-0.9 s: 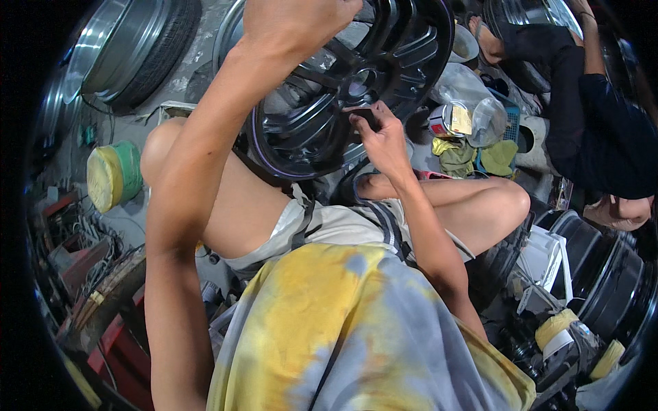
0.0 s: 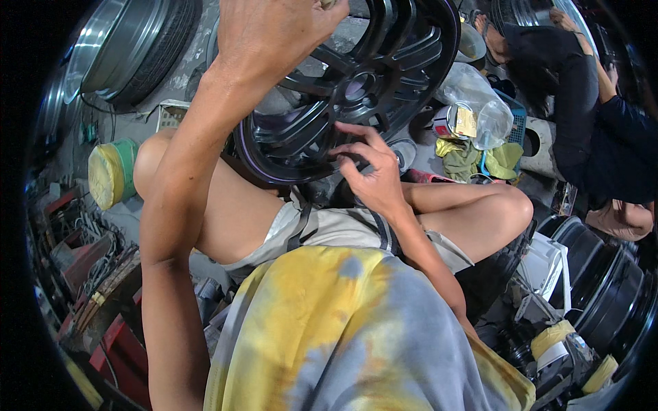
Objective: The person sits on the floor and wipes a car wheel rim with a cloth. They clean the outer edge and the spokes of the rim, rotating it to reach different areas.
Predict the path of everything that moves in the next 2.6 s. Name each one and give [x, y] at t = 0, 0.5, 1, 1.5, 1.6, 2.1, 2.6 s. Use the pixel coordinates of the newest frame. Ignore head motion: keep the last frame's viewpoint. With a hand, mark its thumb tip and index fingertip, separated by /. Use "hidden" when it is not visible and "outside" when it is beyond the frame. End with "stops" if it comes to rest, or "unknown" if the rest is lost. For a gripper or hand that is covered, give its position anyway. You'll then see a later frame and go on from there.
small dark sanding pad: [347, 154] [374, 127] [363, 125] [353, 115] [355, 119] [354, 119] [349, 112]
right hand: [347, 163]/[337, 153] [362, 143]/[353, 117] [352, 133]/[354, 118] [348, 123]/[347, 118] [348, 124]/[346, 118] [350, 124]/[346, 116] [353, 130]/[344, 106]

